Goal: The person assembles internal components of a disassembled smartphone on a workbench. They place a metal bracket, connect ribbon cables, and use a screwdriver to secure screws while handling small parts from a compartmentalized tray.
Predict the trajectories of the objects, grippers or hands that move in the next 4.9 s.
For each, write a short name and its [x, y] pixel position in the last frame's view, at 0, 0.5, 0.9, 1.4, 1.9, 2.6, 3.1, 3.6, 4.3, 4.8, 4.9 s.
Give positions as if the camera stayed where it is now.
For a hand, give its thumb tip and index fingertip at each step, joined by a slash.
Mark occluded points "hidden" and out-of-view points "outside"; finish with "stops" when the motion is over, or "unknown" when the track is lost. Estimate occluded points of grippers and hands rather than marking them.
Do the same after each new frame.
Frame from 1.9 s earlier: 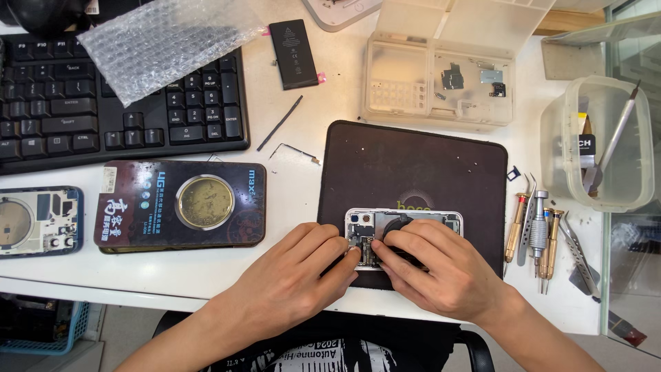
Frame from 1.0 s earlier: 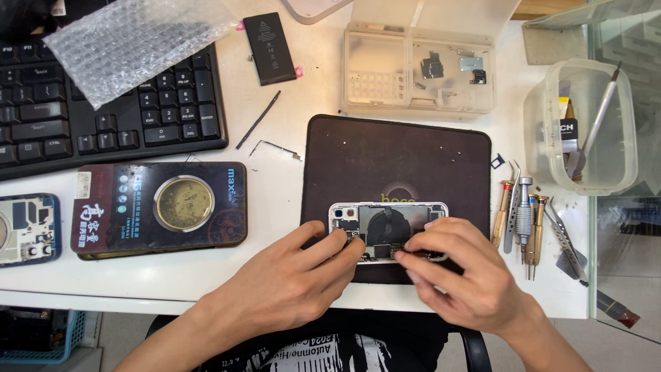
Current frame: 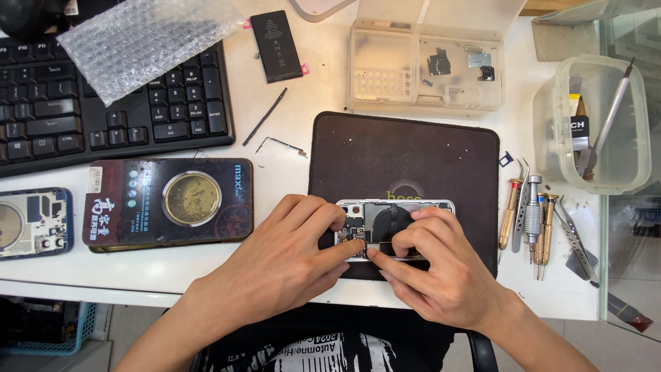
left hand: [341, 276]/[355, 246] [349, 275]/[351, 256] [367, 275]/[360, 258] [359, 274]/[362, 256] [362, 274]/[357, 257] [342, 278]/[356, 248] [355, 274]/[376, 252] [350, 277]/[368, 249] stops
right hand: [387, 271]/[371, 254] [427, 260]/[421, 246] [414, 262]/[411, 244] [408, 262]/[409, 251] [404, 265]/[405, 251] [401, 258]/[405, 251] [403, 262]/[406, 249] [414, 264]/[414, 242] [425, 267]/[412, 248] [435, 267]/[426, 256] [431, 271]/[423, 256]

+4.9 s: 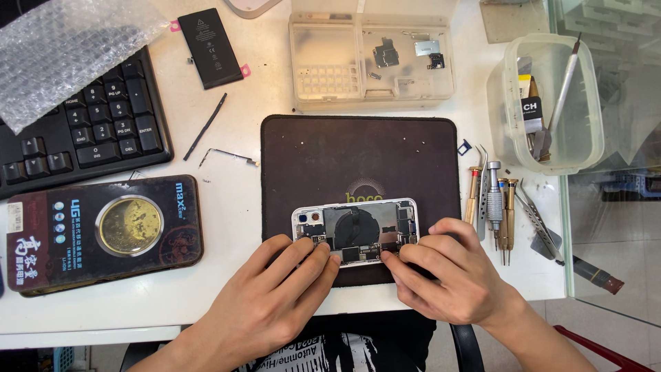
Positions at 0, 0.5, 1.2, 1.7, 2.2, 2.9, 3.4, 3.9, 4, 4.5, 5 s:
opened white smartphone: [354, 232] [354, 233] [354, 237] [351, 237] [370, 244] [361, 226] stops
left hand: [312, 291]/[332, 258] [314, 290]/[333, 258] [313, 288]/[329, 261] [310, 292]/[328, 261] [314, 294]/[333, 259] [325, 293]/[328, 250] [324, 294]/[327, 252] [319, 291]/[326, 250] [317, 284]/[322, 249] [309, 262]/[312, 229] [309, 273]/[317, 241]
right hand: [397, 272]/[387, 258] [399, 271]/[385, 257] [396, 274]/[384, 257] [384, 280]/[374, 210] [386, 290]/[409, 207] [351, 278]/[414, 216] [475, 110]/[469, 83] [449, 84]/[444, 62] [455, 83]/[450, 61] [520, 65]/[523, 41] [441, 67]/[446, 52]

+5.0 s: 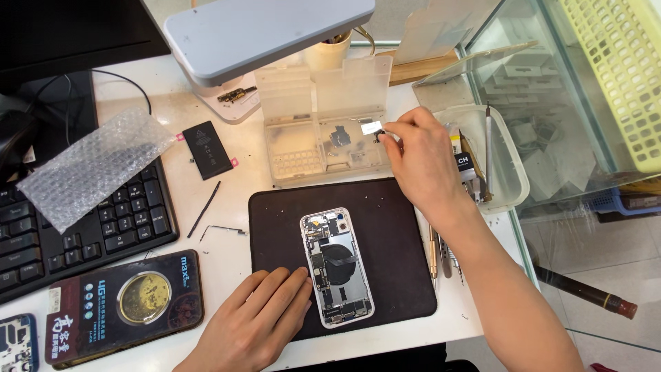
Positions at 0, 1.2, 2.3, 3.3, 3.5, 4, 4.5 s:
small metal bracket: [379, 135] [354, 277] [360, 300] [325, 294] [328, 296] [324, 297] [330, 298]
left hand: [299, 315]/[303, 285] [308, 321]/[311, 299] [305, 312]/[319, 273] [290, 308]/[304, 270] [287, 309]/[303, 269] [289, 312]/[305, 272] [295, 321]/[314, 289]
right hand: [382, 137]/[383, 126] [366, 287]/[363, 274] [363, 310]/[369, 297] [337, 308]/[332, 293] [343, 305]/[338, 290] [334, 302]/[332, 286] [341, 307]/[334, 290]

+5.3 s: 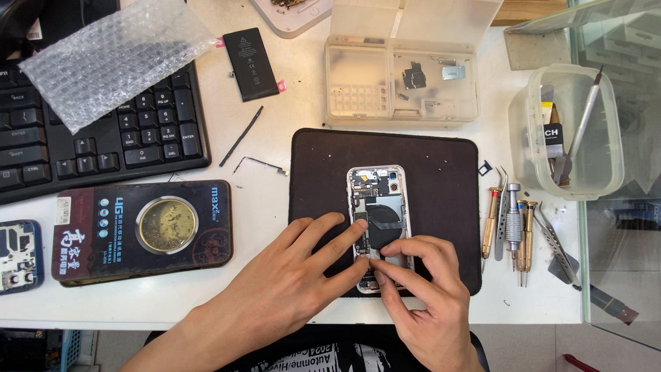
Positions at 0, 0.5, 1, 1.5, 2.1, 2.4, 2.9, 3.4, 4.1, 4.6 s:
small metal bracket: [373, 262] [373, 262] [365, 260] [360, 258] [415, 246] [424, 244] [433, 230] stops
left hand: [327, 285]/[359, 260] [329, 284]/[362, 260] [325, 289]/[361, 260] [324, 273]/[346, 244] [323, 282]/[348, 249] [325, 284]/[351, 254] [329, 295]/[366, 278] [327, 294]/[373, 273] [340, 284]/[352, 242] [346, 281]/[356, 240]
right hand: [379, 280]/[374, 259] [381, 278]/[375, 257] [379, 274]/[376, 254] [364, 275]/[380, 261] [431, 257]/[440, 254] [440, 249]/[450, 246] [445, 237]/[456, 228] [423, 261]/[428, 249] [434, 256]/[439, 243] [526, 222]/[536, 203]

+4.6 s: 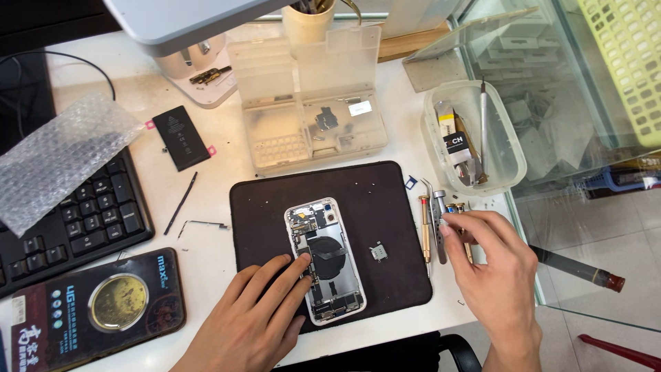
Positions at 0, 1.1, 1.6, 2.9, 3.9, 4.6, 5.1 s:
gold screwdriver with blue band: [454, 214] [454, 214] [461, 220] [463, 242] [469, 262] [511, 214] [420, 180]
left hand: [303, 323]/[304, 280] [301, 318]/[306, 278] [305, 317]/[306, 277] [291, 333]/[316, 292] [422, 289]/[404, 270] [410, 290]/[415, 260] [285, 290]/[286, 268]
right hand: [447, 229]/[450, 210] [453, 224]/[461, 212] [460, 221]/[469, 220] [477, 226]/[483, 231] [496, 244]/[487, 248] [500, 204]/[524, 203] [407, 186]/[433, 155]

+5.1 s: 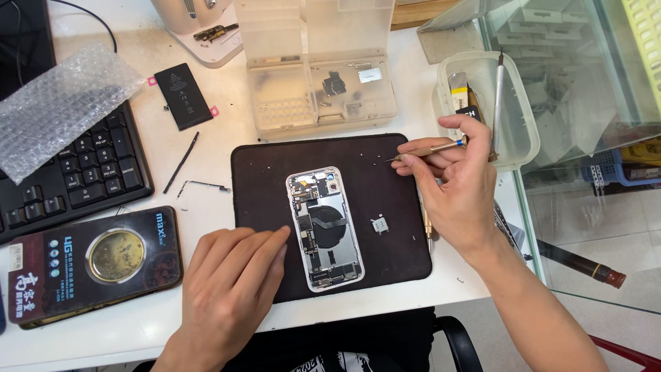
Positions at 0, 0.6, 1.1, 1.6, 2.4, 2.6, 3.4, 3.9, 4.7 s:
gold screwdriver with blue band: [426, 151] [408, 215] [363, 243] [362, 246] [341, 270] [340, 270] [326, 275] stops
left hand: [283, 252]/[285, 230] [304, 272]/[296, 255] [313, 277]/[306, 268] [314, 278]/[307, 269] [318, 297]/[305, 258] [318, 297]/[305, 259] [310, 306]/[307, 288] stops
right hand: [411, 157]/[441, 124] [398, 218]/[436, 168] [353, 250]/[383, 198] [350, 254]/[381, 200] [334, 276]/[347, 247] [334, 276]/[347, 245] [321, 291]/[305, 278] [323, 289]/[299, 280] [313, 295]/[300, 281]

